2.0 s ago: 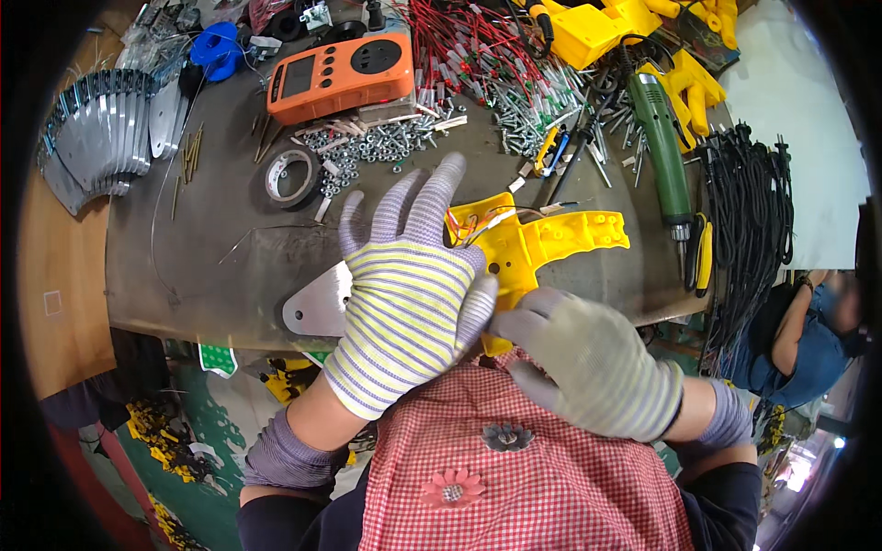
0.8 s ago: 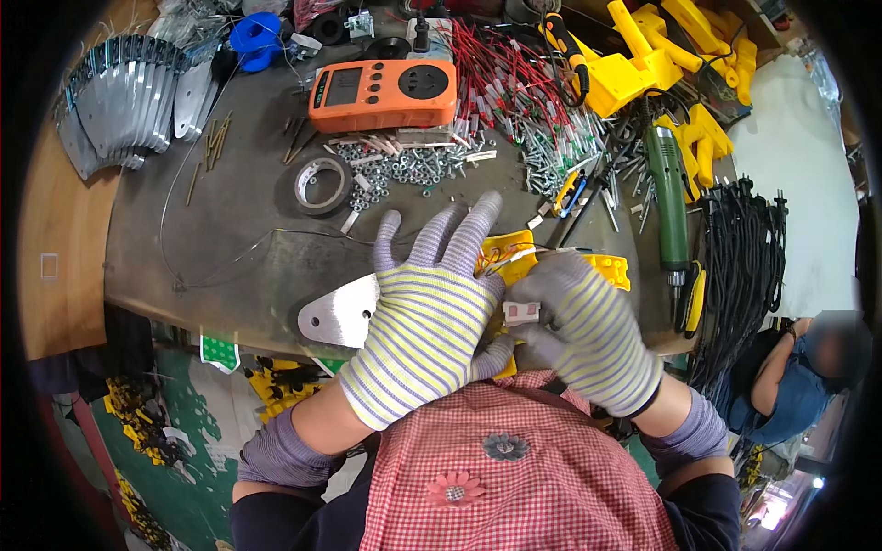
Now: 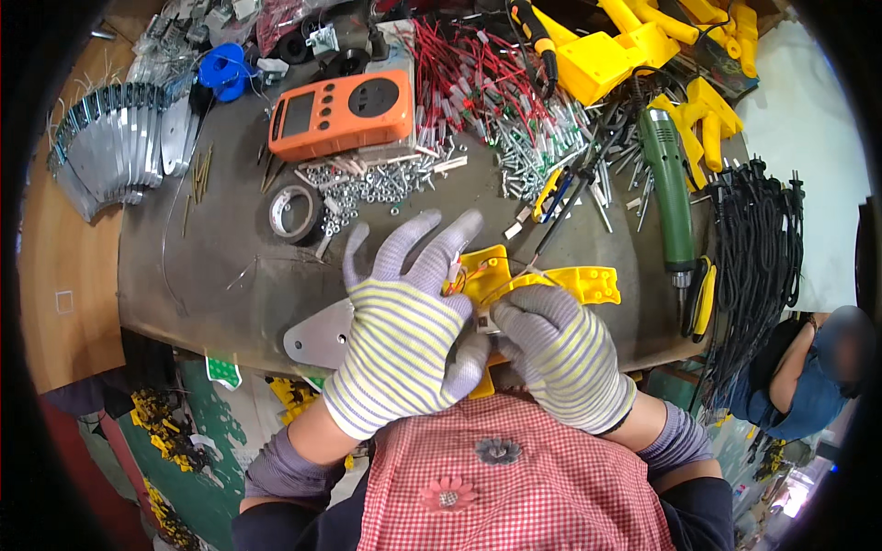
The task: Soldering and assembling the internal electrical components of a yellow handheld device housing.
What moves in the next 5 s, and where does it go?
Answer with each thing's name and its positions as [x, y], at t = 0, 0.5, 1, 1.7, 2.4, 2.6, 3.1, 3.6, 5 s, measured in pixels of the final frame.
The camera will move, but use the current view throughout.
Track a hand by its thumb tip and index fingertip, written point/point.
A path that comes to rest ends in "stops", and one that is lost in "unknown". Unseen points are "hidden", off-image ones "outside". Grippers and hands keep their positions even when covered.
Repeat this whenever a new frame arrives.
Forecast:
small white thermostat switch: [489, 321] [503, 335] stops
perforated metal heating plate: [325, 335] [306, 338] stops
black and orange soldering iron: [535, 33] [535, 33] [557, 20] [609, 198] [607, 214] [616, 224] [620, 236] [633, 247] [671, 292]
thin silver solder wire: [232, 282] [232, 282] [228, 298] [259, 287] [239, 286] [244, 275] stops
left hand: [472, 347]/[454, 324] [475, 349]/[450, 317] [377, 255]/[367, 239] [429, 326]/[439, 315] [368, 289]/[377, 269] [460, 304]/[432, 262] [445, 297]/[460, 286] [465, 319]/[473, 307] [461, 336]/[467, 323]
right hand: [502, 348]/[497, 317] [604, 77]/[593, 38] outside [645, 100]/[624, 88] [665, 125]/[637, 102] [680, 137]/[652, 110] [687, 155]/[665, 120] [707, 174]/[685, 134] [756, 257]/[740, 216]

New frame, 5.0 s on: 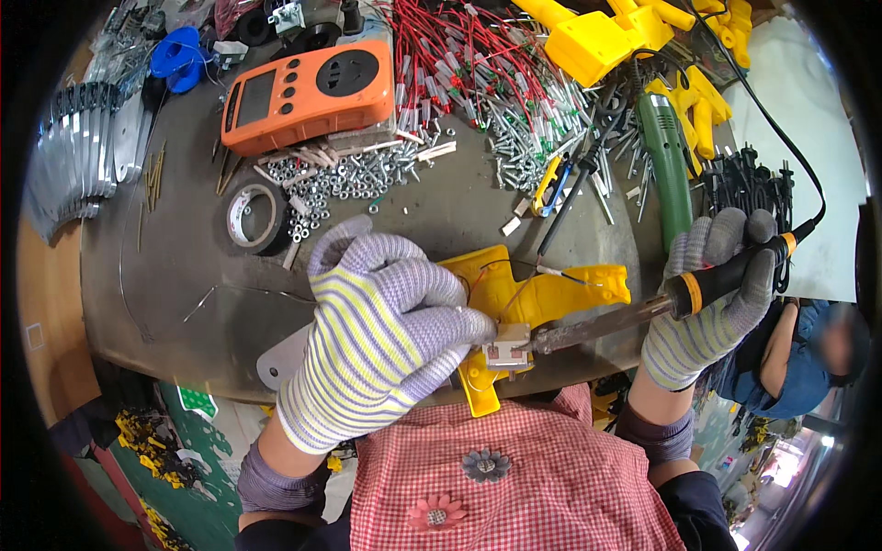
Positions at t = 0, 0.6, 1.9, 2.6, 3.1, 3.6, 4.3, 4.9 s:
black and orange soldering iron: [686, 292] [687, 302] [681, 306] [673, 303] [675, 313] [674, 314] [669, 312] [675, 309]
thin silver solder wire: [203, 300] [203, 300] [203, 300] [178, 336] [222, 314] [225, 312] [210, 290] [210, 290]
left hand: [458, 350]/[465, 335] [458, 354]/[469, 341] [449, 357]/[465, 340] [376, 340]/[389, 321] [447, 350]/[464, 339] [462, 359]/[481, 343] [498, 290]/[535, 271] [496, 322]/[508, 261]
right hand: [771, 256]/[754, 213] [771, 270]/[751, 231] [763, 275]/[748, 224] [759, 278]/[744, 227] [762, 292]/[750, 235] [762, 294]/[747, 237] [757, 294]/[747, 240] [762, 293]/[752, 242]

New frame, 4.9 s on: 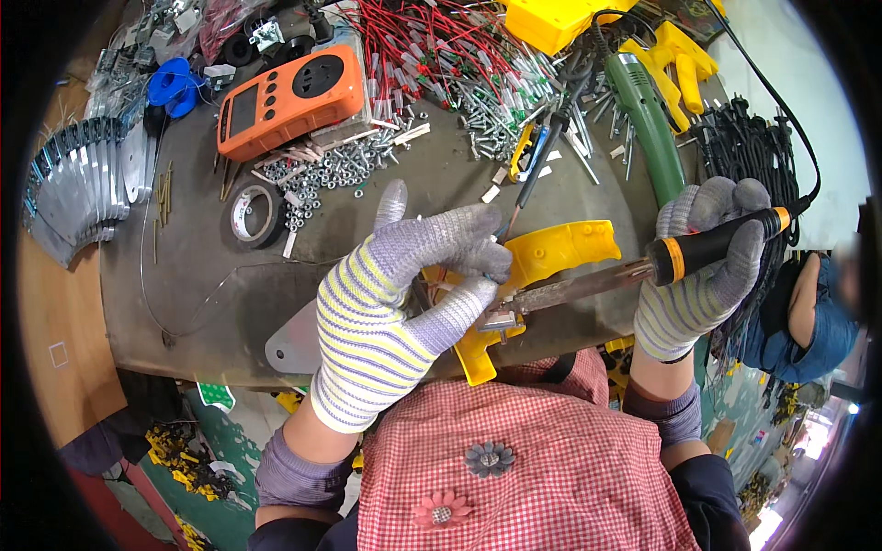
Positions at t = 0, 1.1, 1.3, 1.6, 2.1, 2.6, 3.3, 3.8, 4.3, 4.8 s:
black and orange soldering iron: [668, 260] [674, 265] [697, 247] [676, 230] [674, 226] [678, 229] [727, 106] outside outside outside
left hand: [479, 287]/[482, 225] [475, 301]/[509, 242] [489, 299]/[516, 237] [485, 310]/[513, 252] [486, 312]/[511, 258] [480, 314]/[511, 259] [484, 310]/[507, 255] [485, 310]/[512, 253] [479, 309]/[505, 255] [488, 308]/[506, 246]
right hand: [759, 232]/[742, 181] [770, 236]/[752, 174] [775, 209]/[751, 163] [732, 184]/[708, 162] [730, 179]/[704, 158] [733, 185]/[706, 163] [780, 141]/[757, 105] outside [531, 251]/[500, 211] [521, 281]/[505, 230]

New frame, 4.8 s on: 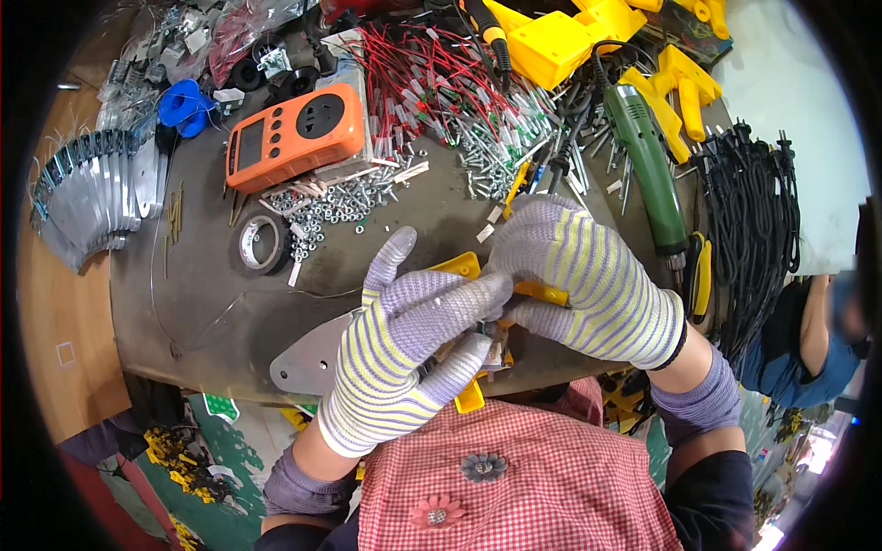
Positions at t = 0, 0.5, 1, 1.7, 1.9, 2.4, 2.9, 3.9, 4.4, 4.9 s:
yellow plastic housing half: [513, 292] [505, 313] [454, 307] [454, 307] [454, 307] [454, 307] [482, 299] [481, 309] stops
left hand: [477, 341]/[494, 286] [476, 334]/[497, 255] [485, 391]/[518, 377] [488, 380]/[521, 353] [487, 386]/[500, 352] [394, 384]/[377, 370] [437, 398]/[455, 383] [454, 335]/[454, 319] [440, 332]/[442, 313] [446, 344]/[449, 323]
right hand: [510, 316]/[496, 269] [513, 299]/[494, 234] [507, 327]/[490, 308] [489, 326]/[487, 310] [500, 332]/[496, 320] [540, 361]/[534, 338] [483, 408]/[479, 392] [492, 373]/[499, 334] [491, 371]/[495, 335] [489, 369]/[495, 344]

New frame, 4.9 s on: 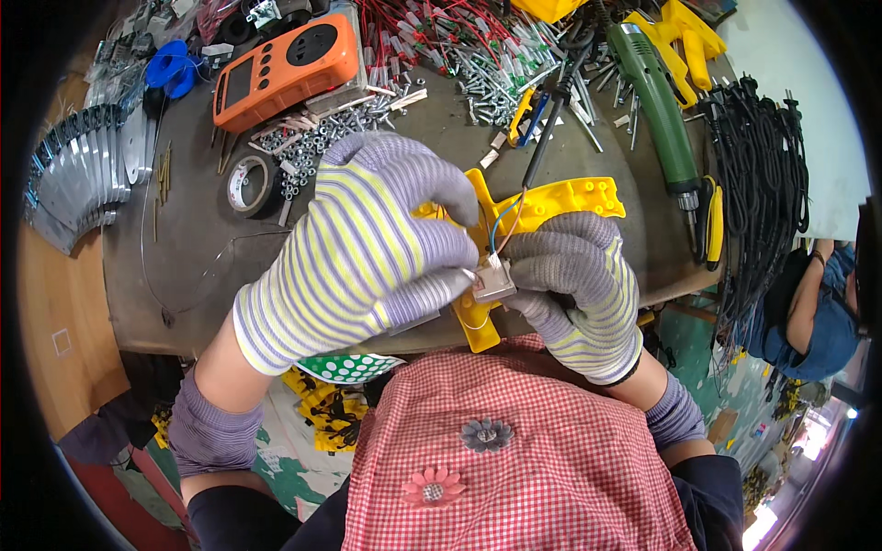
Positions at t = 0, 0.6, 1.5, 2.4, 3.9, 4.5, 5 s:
yellow plastic housing half: [485, 237] [485, 237] [485, 237] [474, 237] [478, 227] [477, 273] [475, 276]
small white thermostat switch: [493, 281] [491, 279] [492, 273] [491, 283] [484, 255] [481, 279] [481, 276]
perforated metal heating plate: [407, 321] [407, 321] [407, 321] [283, 319] [302, 312] [396, 328] [401, 326]
left hand: [449, 279]/[451, 254] [455, 272]/[449, 250] [429, 316]/[436, 286] [447, 306]/[448, 245] [471, 332]/[441, 237] [428, 356]/[393, 247] [433, 358]/[393, 249]
right hand: [498, 307]/[503, 278] [499, 302]/[498, 283] [496, 304]/[508, 275] [504, 320]/[516, 258] [482, 308]/[498, 263] [482, 328]/[495, 289] [479, 326]/[502, 281]

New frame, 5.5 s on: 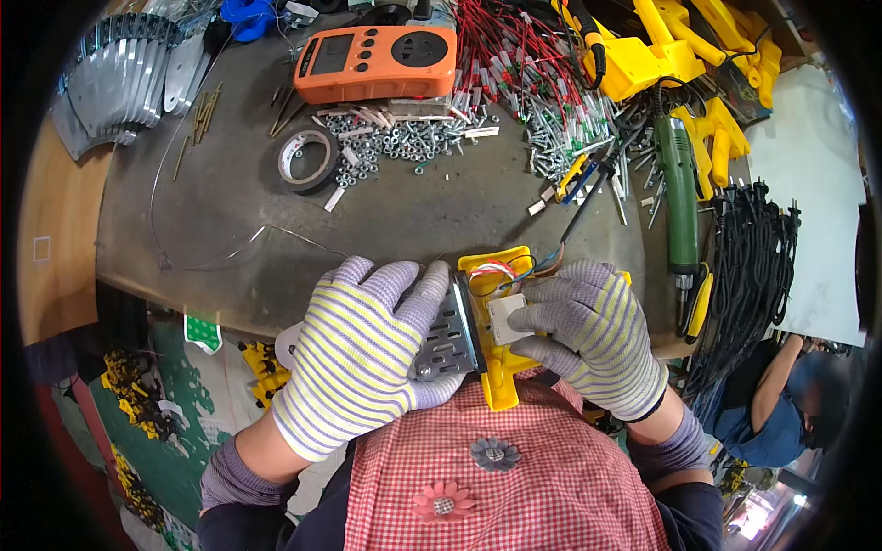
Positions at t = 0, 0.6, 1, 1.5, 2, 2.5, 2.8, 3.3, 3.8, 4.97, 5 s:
yellow plastic housing half: [504, 306] [514, 301] [522, 291] [529, 280] [536, 277] [539, 273] [537, 270] stops
small white thermostat switch: [509, 317] [498, 306] [493, 288] hidden hidden hidden hidden hidden hidden hidden hidden
perforated metal heating plate: [430, 339] [425, 329] [350, 306] [426, 343] [429, 345] [422, 346] [422, 344] [424, 343] [427, 343] [420, 342] [417, 342]
green electric screwdriver: [679, 197] [679, 197] [679, 197] [780, 208] [727, 196] [759, 282] [774, 326] [767, 354] [729, 415] [711, 438] [708, 434]
left hand: [439, 371]/[436, 264] [442, 374]/[453, 268] [468, 347]/[515, 302] [502, 279]/[484, 209] [512, 276]/[490, 220] [511, 277]/[497, 219] [515, 273]/[505, 214] [514, 268]/[499, 211] [519, 270]/[499, 211] [517, 291]/[497, 195] [514, 290]/[493, 195]
right hand: [513, 361]/[528, 321] [525, 357]/[513, 327] [672, 231]/[710, 191] [790, 225]/[766, 163] [702, 188]/[667, 94] [784, 374]/[821, 200] [758, 432]/[833, 241] [788, 467]/[836, 345] [730, 458]/[756, 425] [713, 471]/[723, 449] [706, 467]/[710, 450]

